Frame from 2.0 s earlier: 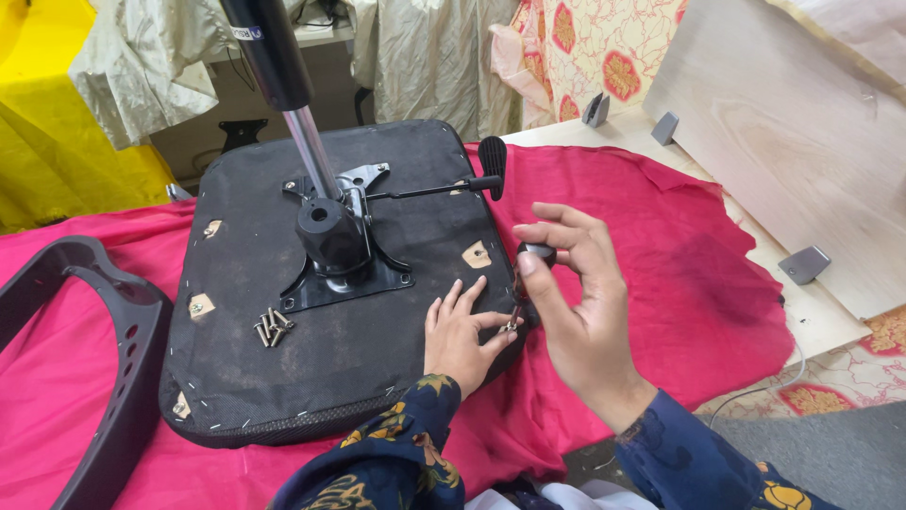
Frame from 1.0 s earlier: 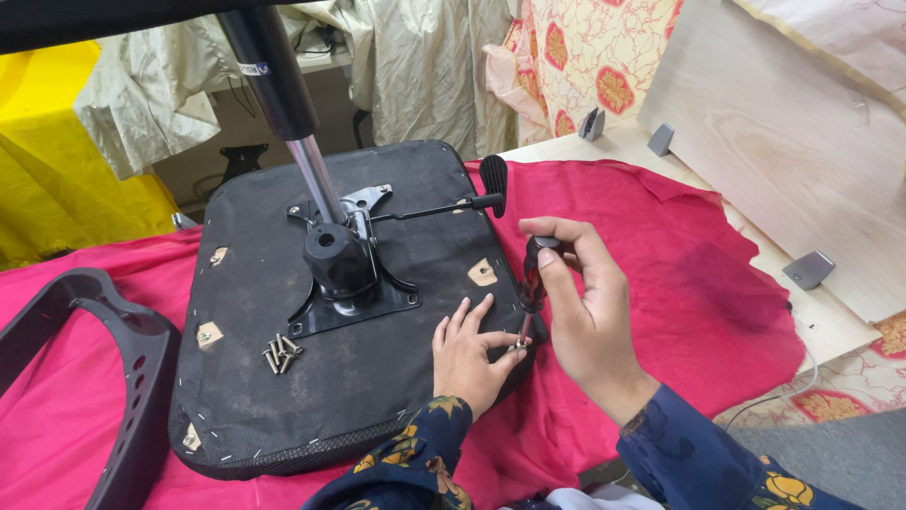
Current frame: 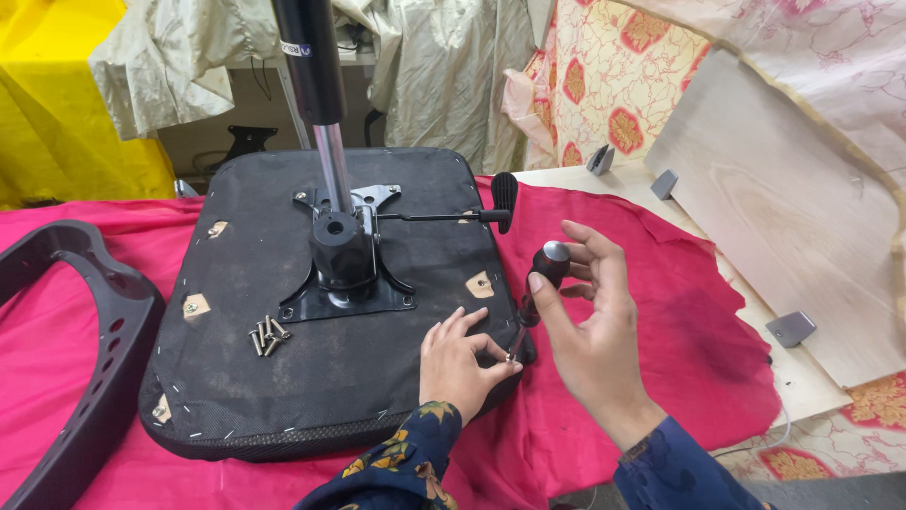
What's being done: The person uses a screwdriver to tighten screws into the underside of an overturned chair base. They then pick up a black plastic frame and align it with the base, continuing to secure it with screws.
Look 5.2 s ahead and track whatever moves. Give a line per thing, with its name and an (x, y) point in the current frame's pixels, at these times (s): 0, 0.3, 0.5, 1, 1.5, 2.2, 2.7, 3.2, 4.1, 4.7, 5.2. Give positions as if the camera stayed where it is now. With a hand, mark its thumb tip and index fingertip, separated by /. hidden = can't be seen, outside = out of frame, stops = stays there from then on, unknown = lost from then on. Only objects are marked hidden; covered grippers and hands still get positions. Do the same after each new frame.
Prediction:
black and red screwdriver: (534, 300) (538, 296) (542, 298) (527, 305) (549, 298) (542, 307) (535, 307) (526, 310) (549, 290) (561, 283) (527, 305)
right hand: (539, 279)/(568, 228) (537, 269)/(556, 239) (556, 257)/(562, 237) (520, 281)/(515, 258) (536, 290)/(538, 261) (544, 283)/(544, 250) (539, 280)/(536, 249) (525, 284)/(521, 257) (535, 272)/(564, 217) (606, 292)/(594, 300) (561, 317)/(535, 313)

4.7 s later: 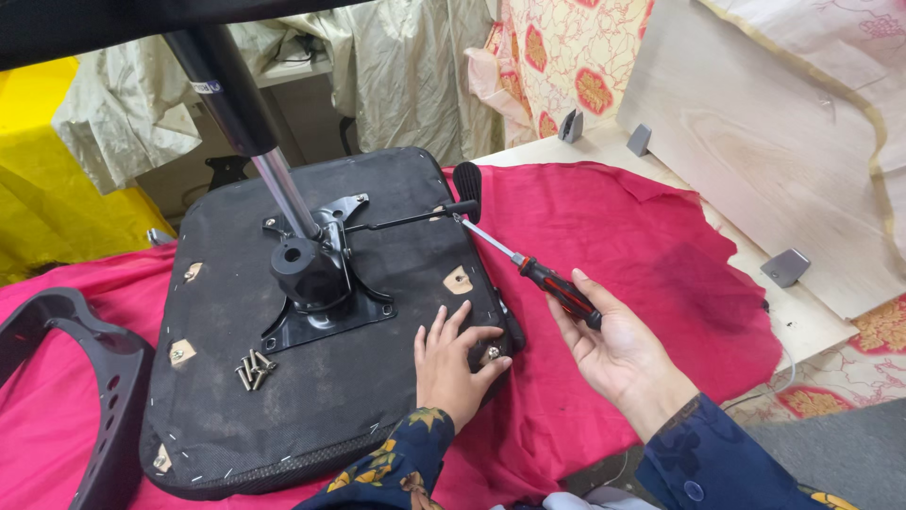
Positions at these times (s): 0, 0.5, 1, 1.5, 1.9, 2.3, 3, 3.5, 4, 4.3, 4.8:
black and red screwdriver: (535, 271) (501, 299) (481, 317) (419, 344) (383, 398) (368, 395) (190, 397) (65, 404) (57, 397) (65, 391) (47, 411)
metal screw: (493, 353) (495, 352) (460, 338) (310, 359) (255, 360) (251, 361) hidden hidden hidden hidden hidden
metal screw: (160, 459) (160, 459) (160, 459) (160, 459) (160, 459) (160, 459) (154, 440) (121, 445) (122, 442) (124, 437) (133, 435)
left hand: (508, 363)/(495, 343) (503, 358)/(488, 354) (464, 347)/(462, 340) (316, 359)/(310, 347) (256, 366)/(246, 364) (259, 367)/(240, 363) (193, 429)/(167, 424) (167, 432)/(157, 425) (161, 432)/(156, 425) (166, 431)/(159, 425) (173, 429)/(167, 424)
right hand: (580, 274)/(570, 283) (536, 307)/(510, 305) (491, 329)/(473, 336) (422, 357)/(416, 352) (384, 422)/(386, 417) (370, 421)/(375, 412) (196, 399)/(197, 356) (49, 393)/(62, 353) (35, 401)/(44, 366) (41, 399)/(53, 361) (2, 416)/(19, 392)

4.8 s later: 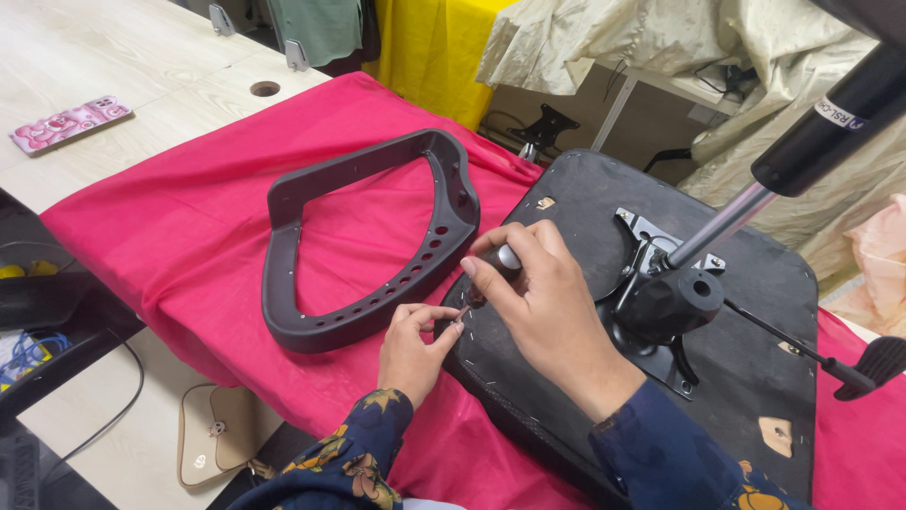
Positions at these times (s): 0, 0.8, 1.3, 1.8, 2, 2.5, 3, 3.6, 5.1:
black and red screwdriver: (486, 283) (475, 280) (467, 280) (466, 284) (465, 277) (483, 279) (477, 300) (495, 292) (497, 292)
metal screw: (459, 319) (454, 321) (454, 320) (455, 321) (457, 319) (461, 323) (441, 335) (464, 335) (461, 334)
right hand: (469, 265)/(478, 252) (488, 252)/(498, 229) (482, 249)/(485, 232) (470, 253)/(473, 232) (477, 258)/(467, 235) (491, 261)/(481, 240) (482, 308)/(469, 278) (503, 281)/(514, 249) (494, 287)/(495, 262)

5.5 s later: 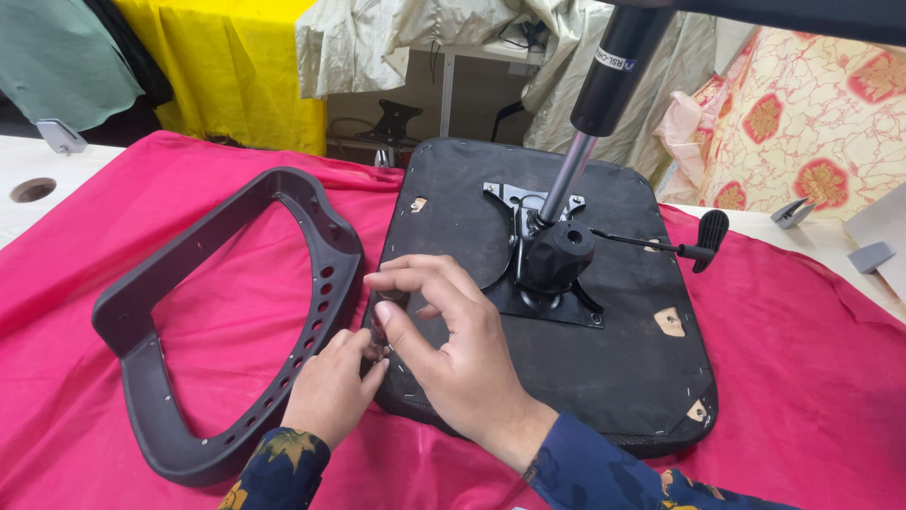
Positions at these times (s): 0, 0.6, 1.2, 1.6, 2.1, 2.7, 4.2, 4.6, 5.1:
metal screw: (385, 354) (384, 363) (382, 367) (383, 366) (379, 363) (384, 360) (383, 372) stops
right hand: (384, 316)/(376, 285) (374, 332)/(375, 305) (365, 334)/(364, 309) (378, 323)/(369, 294) (365, 330)/(366, 299) (386, 305)/(380, 285) (367, 320)/(362, 301) (392, 302)/(376, 276) (398, 309)/(383, 280)

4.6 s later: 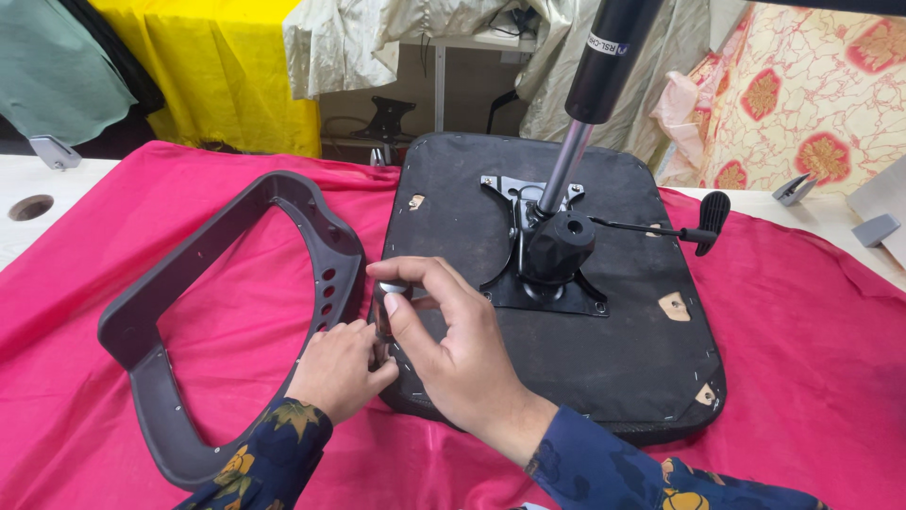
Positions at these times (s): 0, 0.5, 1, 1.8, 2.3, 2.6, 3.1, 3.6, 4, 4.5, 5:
left hand: (391, 362)/(371, 360) (383, 374)/(375, 361) (395, 361)/(375, 357) (392, 370)/(389, 350) (387, 367)/(375, 355) (390, 370)/(383, 355) (391, 365)/(377, 350) (384, 372)/(389, 357) (396, 373)/(379, 357) (395, 372)/(378, 358) (390, 374)/(389, 362)
right hand: (393, 299)/(376, 274) (400, 305)/(384, 278) (391, 289)/(373, 261) (386, 295)/(377, 271) (380, 312)/(375, 287) (394, 292)/(373, 264) (382, 299)/(358, 279) (390, 284)/(368, 261) (387, 283)/(375, 258) (391, 287)/(375, 266) (393, 291)/(383, 259)

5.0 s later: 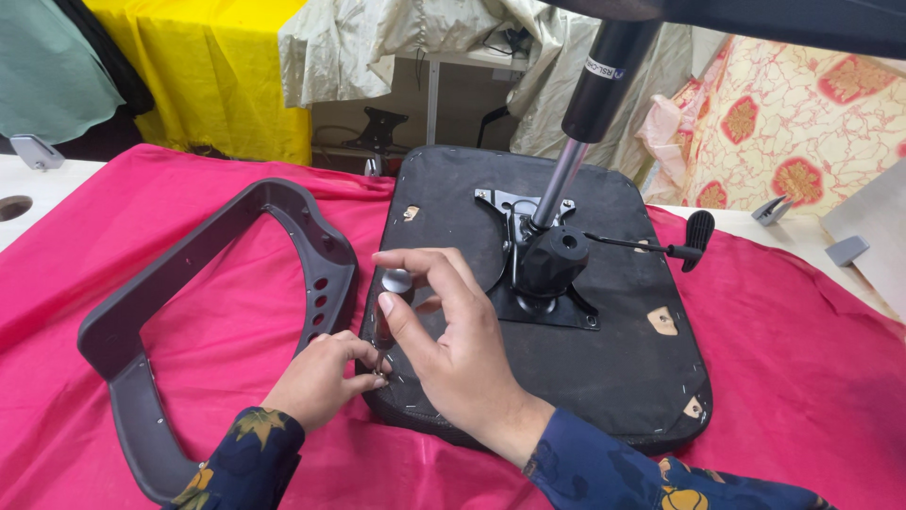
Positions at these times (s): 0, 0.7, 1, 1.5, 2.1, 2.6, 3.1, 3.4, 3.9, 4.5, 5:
left hand: (381, 385)/(381, 373) (377, 387)/(380, 370) (390, 386)/(371, 376) (377, 386)/(381, 372) (380, 380)/(385, 368) (384, 387)/(388, 363) (392, 382)/(366, 376) (382, 384)/(382, 371) (379, 385)/(367, 374) (384, 378)/(365, 358) (382, 385)/(384, 373)
right hand: (391, 301)/(382, 269) (396, 307)/(377, 284) (392, 309)/(388, 294) (384, 312)/(377, 288) (392, 305)/(380, 274) (389, 297)/(382, 262) (375, 307)/(377, 275) (368, 324)/(369, 291) (370, 323)/(363, 291) (356, 324)/(350, 296) (377, 312)/(376, 285)

